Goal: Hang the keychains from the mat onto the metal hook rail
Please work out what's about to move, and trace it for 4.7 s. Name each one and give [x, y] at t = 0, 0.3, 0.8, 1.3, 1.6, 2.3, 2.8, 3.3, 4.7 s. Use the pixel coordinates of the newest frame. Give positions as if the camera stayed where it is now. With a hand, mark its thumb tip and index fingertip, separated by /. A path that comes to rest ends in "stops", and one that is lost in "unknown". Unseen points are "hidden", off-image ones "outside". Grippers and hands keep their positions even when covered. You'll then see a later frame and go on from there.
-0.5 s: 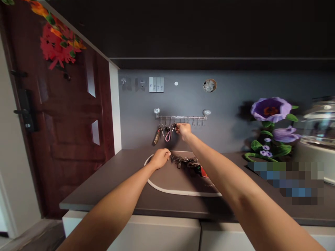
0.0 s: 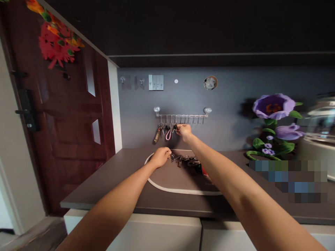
left hand: [170, 152]/[171, 157] [170, 153]/[171, 156] [170, 153]/[171, 156] [174, 158]/[173, 157] [174, 161]/[173, 157] [169, 159]/[169, 162] [168, 158]/[169, 160] [170, 150]/[170, 154] [173, 148]/[173, 151]
right hand: [178, 127]/[176, 126] [178, 127]/[176, 127] [179, 135]/[179, 134] [180, 151]/[177, 150] [179, 154]/[176, 154] [180, 154]/[177, 154] [180, 154]/[177, 154] [177, 153]/[175, 152] [179, 143]/[178, 146]

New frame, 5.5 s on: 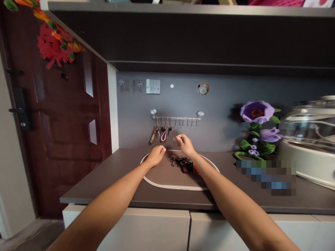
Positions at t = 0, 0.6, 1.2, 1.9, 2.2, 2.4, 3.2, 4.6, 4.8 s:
small silver key on ring: [174, 141] [176, 128] [176, 128] [176, 130] stops
silver keys on ring: hidden hidden hidden hidden hidden hidden [172, 160] [174, 145] [174, 145]
left hand: [165, 149]/[166, 153] [165, 150]/[166, 154] [165, 150]/[166, 154] [164, 152]/[165, 154] [166, 155]/[166, 154] [168, 154]/[168, 153] [171, 158]/[169, 161] [169, 141]/[169, 145] [169, 141]/[170, 144]
right hand: [177, 137]/[177, 139] [180, 124]/[177, 125] [178, 124]/[177, 125] [179, 127]/[178, 128] [182, 131]/[181, 131] [183, 136]/[181, 135] [179, 152]/[176, 152] [176, 148]/[175, 148] [176, 147]/[175, 146]

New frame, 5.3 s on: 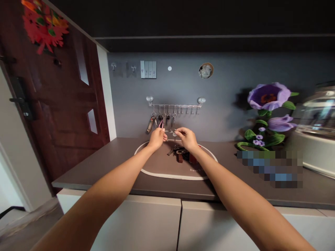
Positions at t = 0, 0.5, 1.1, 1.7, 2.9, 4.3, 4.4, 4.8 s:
silver keys on ring: [172, 134] [175, 132] [179, 129] [180, 119] stops
left hand: [165, 129]/[165, 133] [170, 134]/[170, 139] [170, 139]/[171, 142] [170, 140]/[171, 144] [169, 140]/[170, 144] [175, 150]/[171, 151] [175, 153]/[169, 153] [172, 156]/[167, 154]
right hand: [176, 131]/[175, 133] [177, 129]/[178, 130] [182, 127]/[182, 128] [182, 113]/[183, 115] [179, 114]/[179, 115] [182, 133]/[182, 130] [183, 134]/[182, 131] [183, 136]/[181, 134]

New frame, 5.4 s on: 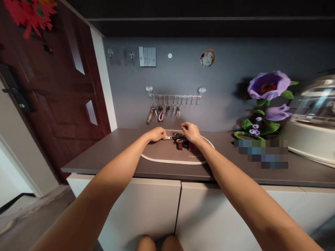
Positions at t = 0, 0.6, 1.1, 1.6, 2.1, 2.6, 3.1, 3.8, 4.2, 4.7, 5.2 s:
keychain with round black fob: [170, 138] [167, 132] [169, 128] [171, 128] [173, 127] [176, 128] [179, 126] [183, 119] [184, 110] [183, 110] [182, 113]
left hand: [167, 137]/[164, 140] [167, 126]/[165, 130] [165, 119]/[165, 121] [165, 118]/[165, 119] [165, 118]/[167, 119] [164, 120]/[165, 121] [171, 127]/[169, 130] [173, 131]/[172, 134] stops
right hand: [183, 127]/[180, 126] [180, 128]/[178, 128] [176, 126]/[174, 126] [173, 128]/[172, 127] [175, 127]/[173, 127] [180, 122]/[178, 123] [182, 119]/[181, 120] [187, 112]/[186, 115] [187, 100]/[186, 103] [186, 102]/[185, 104] [185, 104]/[183, 106]

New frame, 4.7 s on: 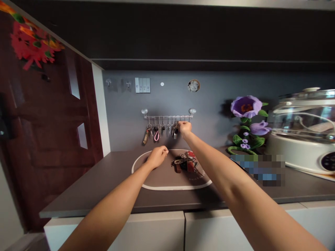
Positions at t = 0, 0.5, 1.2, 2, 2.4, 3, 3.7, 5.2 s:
brown leather strap keychain: [177, 167] [177, 167] [177, 167] [177, 166] [173, 164] [169, 153] [166, 146] [173, 148]
left hand: [167, 152]/[168, 155] [167, 152]/[167, 155] [173, 155]/[170, 158] [182, 172]/[171, 171] [173, 171]/[168, 169] [164, 154]/[164, 156] [160, 142]/[161, 143] [164, 147]/[165, 149]
right hand: [179, 122]/[178, 123] [178, 124]/[177, 126] [179, 132]/[179, 128] [188, 151]/[185, 149] [189, 152]/[184, 149] [187, 153]/[182, 151] [184, 153]/[179, 151] [185, 143]/[184, 145]

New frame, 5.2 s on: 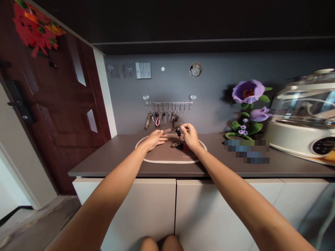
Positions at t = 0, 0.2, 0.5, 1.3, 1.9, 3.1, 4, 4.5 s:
brown leather strap keychain: [172, 131] [176, 132] [178, 130] [182, 117] [181, 118] [180, 122] stops
left hand: [164, 130]/[165, 132] [169, 136]/[169, 137] [173, 140]/[174, 141] [171, 136]/[170, 141] [170, 136]/[170, 141] [177, 138]/[177, 138] [179, 139]/[180, 142] [174, 131]/[173, 137]

